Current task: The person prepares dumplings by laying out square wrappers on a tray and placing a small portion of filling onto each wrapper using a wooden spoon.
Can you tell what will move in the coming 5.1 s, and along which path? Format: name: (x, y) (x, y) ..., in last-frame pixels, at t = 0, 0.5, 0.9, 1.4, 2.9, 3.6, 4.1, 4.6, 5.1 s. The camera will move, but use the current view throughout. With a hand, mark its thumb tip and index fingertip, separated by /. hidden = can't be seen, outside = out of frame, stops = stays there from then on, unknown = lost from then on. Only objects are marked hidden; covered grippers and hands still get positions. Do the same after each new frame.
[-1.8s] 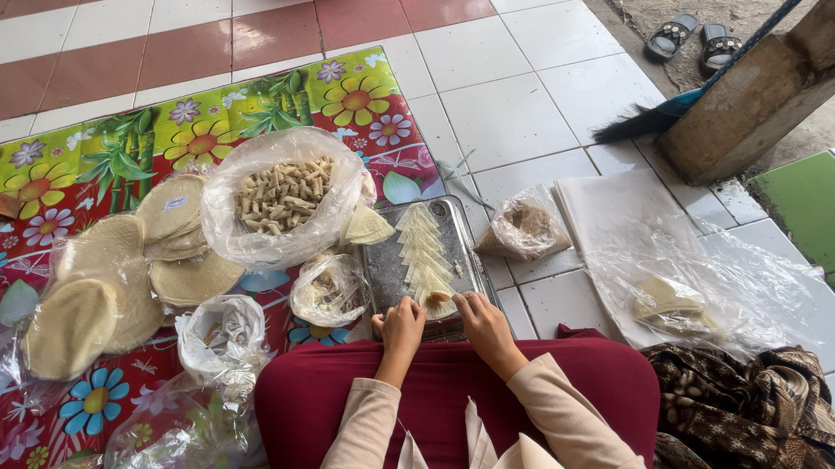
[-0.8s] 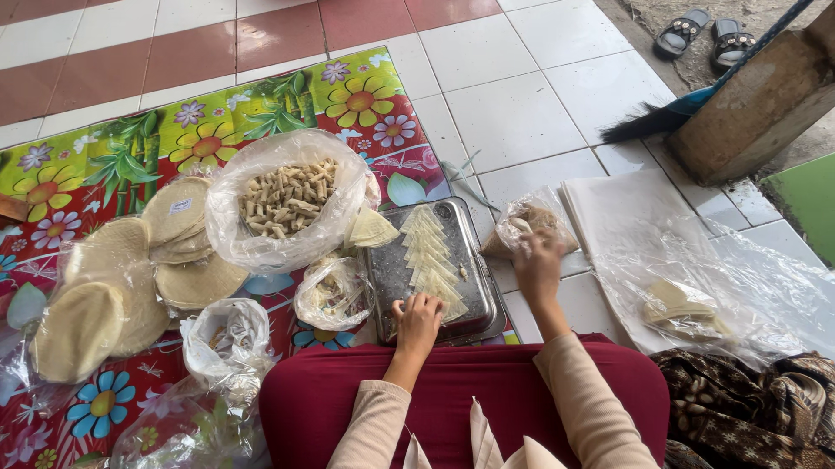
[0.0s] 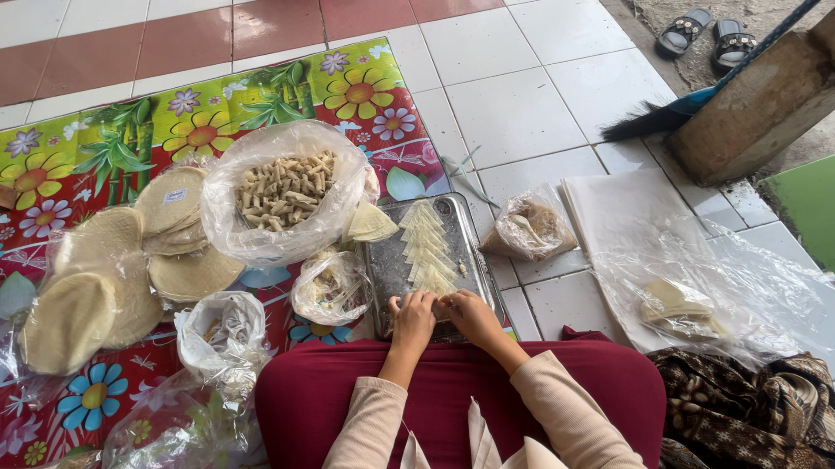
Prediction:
thin triangular pastry wrapper: (440, 309) (439, 307) (435, 298) (434, 294) (432, 289) (433, 287) (432, 284) (434, 280) (433, 275)
left hand: (430, 311)/(434, 296) (436, 305)/(433, 302) (430, 295)/(424, 292) (431, 295)/(425, 294) (424, 288)/(429, 283) (423, 287)/(428, 286) (428, 284)/(427, 278) stops
right hand: (446, 310)/(443, 300) (445, 313)/(445, 306) (439, 292)/(444, 289) (437, 295)/(443, 292) (435, 297)/(438, 289) (436, 289)/(437, 284) (437, 283)/(438, 276) (436, 281)/(438, 274) (440, 276)/(440, 267)

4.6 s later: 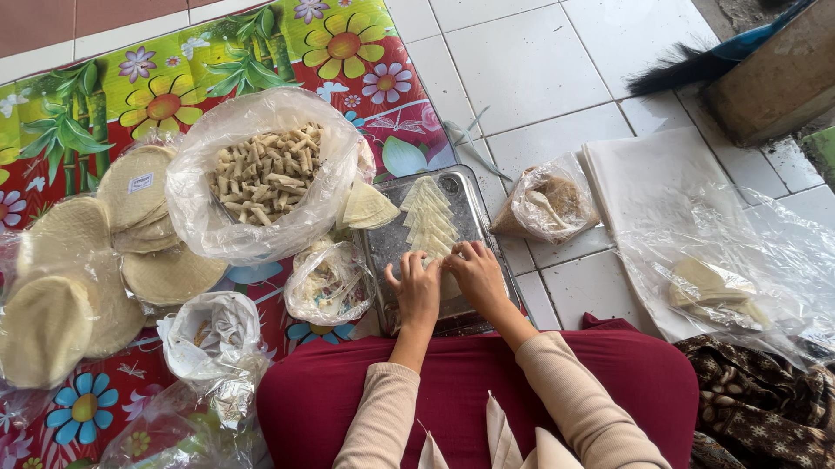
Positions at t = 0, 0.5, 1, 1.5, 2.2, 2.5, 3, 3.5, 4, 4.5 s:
small wooden spoon: (544, 205) (544, 205) (548, 209) (560, 198) (564, 203) (576, 208) (472, 276) (465, 281) (462, 281) (556, 214)
thin triangular pastry wrapper: (442, 263) (441, 259) (375, 233) (227, 212) stops
left hand: (438, 268)/(437, 262) (439, 265)/(437, 257) (375, 233)/(385, 239) (321, 223)/(324, 220) (436, 300)/(425, 290) (436, 299)/(423, 288) (439, 299)/(425, 283) (438, 295)/(426, 284) (435, 293)/(426, 282) (449, 284)/(445, 276)
right hand: (445, 269)/(447, 260) (450, 264)/(450, 254) (567, 230)/(576, 214) (572, 211)/(572, 203) (583, 215)/(573, 209) (604, 220)/(595, 215) (500, 277)/(492, 272) (487, 291)/(479, 279) (483, 295)/(475, 281) (578, 231)/(573, 224)

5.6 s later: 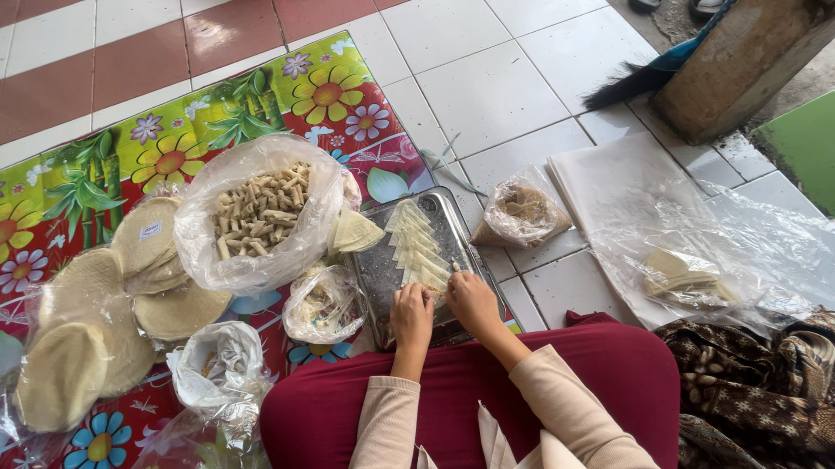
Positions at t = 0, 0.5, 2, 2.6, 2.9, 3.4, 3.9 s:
thin triangular pastry wrapper: (434, 297) (430, 294) (429, 282) (425, 277) (425, 277) (422, 273) (417, 274)
left hand: (432, 299)/(425, 297) (426, 301)/(424, 286) (425, 285)/(423, 280) (418, 284)/(420, 279) (422, 283)/(419, 275) (417, 283)/(415, 273) (414, 275)/(410, 271)
right hand: (449, 293)/(454, 286) (438, 293)/(433, 281) (433, 277)/(438, 277) (436, 283)/(434, 278) (435, 281)/(431, 275) (425, 277)/(426, 267) (422, 275)/(423, 266)

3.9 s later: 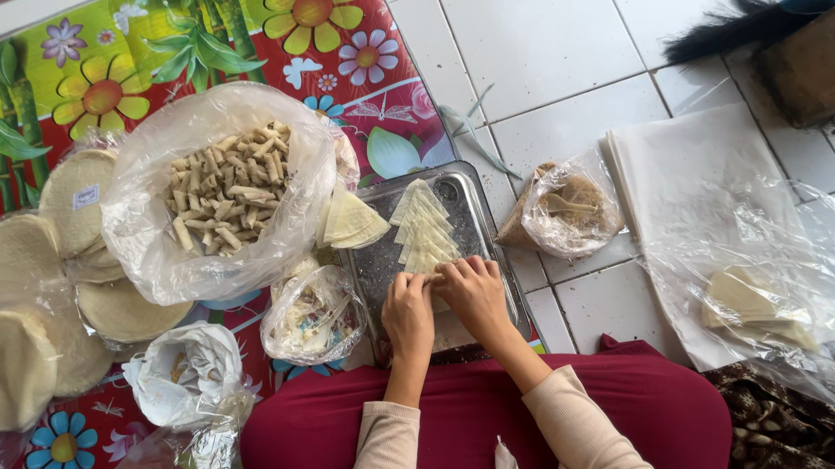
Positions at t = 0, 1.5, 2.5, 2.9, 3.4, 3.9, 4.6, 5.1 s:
small wooden spoon: (566, 207) (579, 206) (479, 276) (468, 293) (500, 257) (570, 210) stops
left hand: (429, 281)/(424, 274) (444, 311)/(424, 298) (434, 293)/(425, 285) (440, 292)/(432, 280) (442, 287)/(440, 278) (453, 293)/(453, 283) (450, 293)/(448, 284) (443, 292)/(443, 276)
right hand: (439, 283)/(442, 272) (597, 206)/(597, 209) (511, 283)/(507, 276) (498, 300)/(494, 290) (540, 267)/(534, 262) (544, 238)/(550, 229) (469, 285)/(476, 281) (448, 301)/(450, 286)

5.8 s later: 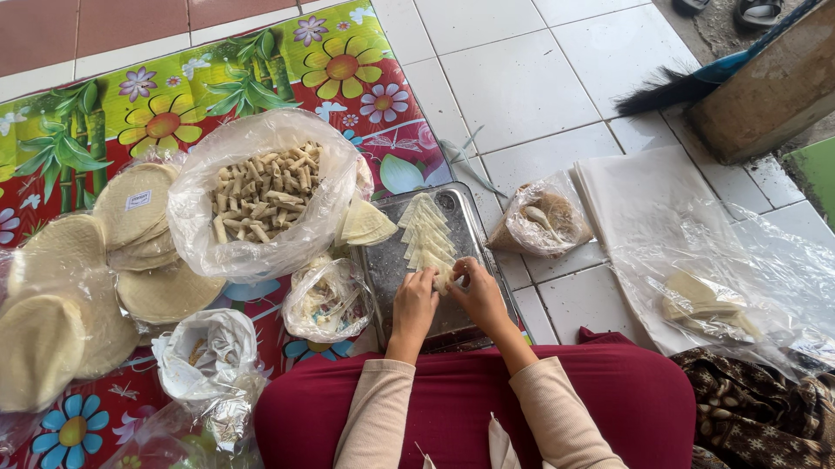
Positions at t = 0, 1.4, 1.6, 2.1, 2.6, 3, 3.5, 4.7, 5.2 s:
thin triangular pastry wrapper: (442, 280) (437, 277) (437, 274) (432, 270) (431, 267) (432, 263) (429, 262) (430, 256) (361, 223)
left hand: (435, 293)/(434, 272) (433, 279)/(429, 278) (431, 279)/(427, 272) (427, 281)/(428, 269) (424, 276)/(425, 268) (428, 277)/(424, 260) (424, 272)/(423, 265) (426, 262)/(427, 254) (370, 216)/(373, 217)
right hand: (449, 285)/(457, 268) (443, 275)/(446, 272) (439, 277)/(444, 273) (439, 275)/(438, 272) (442, 277)/(437, 267) (440, 273)/(435, 261) (439, 268)/(436, 257) (437, 257)/(439, 251) (554, 234)/(557, 221)

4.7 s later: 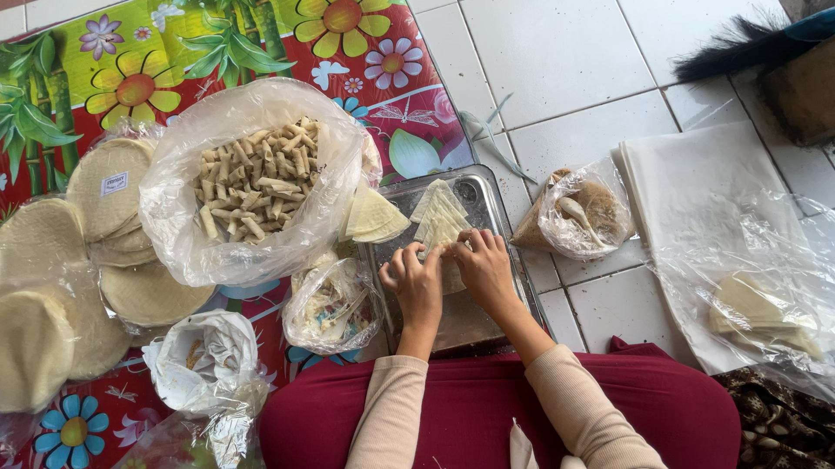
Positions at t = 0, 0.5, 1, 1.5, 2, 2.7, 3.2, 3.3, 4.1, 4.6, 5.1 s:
small wooden spoon: (577, 215) (576, 210) (578, 209) (574, 201) (597, 212) (474, 270) (467, 270) (473, 265) (583, 217) stops
thin triangular pastry wrapper: (442, 253) (364, 223) hidden hidden hidden hidden hidden hidden hidden hidden hidden
left hand: (438, 259)/(439, 250) (376, 216)/(378, 213) (408, 264)/(400, 260) (435, 281)/(422, 273) (433, 282)/(425, 274) (437, 281)/(429, 274) (442, 276)/(436, 265) (444, 273)/(439, 262) (457, 272)/(456, 264) (457, 273)/(449, 264) (446, 274)/(448, 258)
right hand: (451, 255)/(453, 248) (586, 229)/(589, 214) (580, 219)/(582, 207) (584, 203)/(581, 203) (626, 221)/(620, 222) (499, 276)/(501, 267) (496, 279)/(495, 270) (503, 273)/(502, 266) (515, 246)/(528, 236) (476, 271)/(479, 265) (467, 288)/(459, 265)

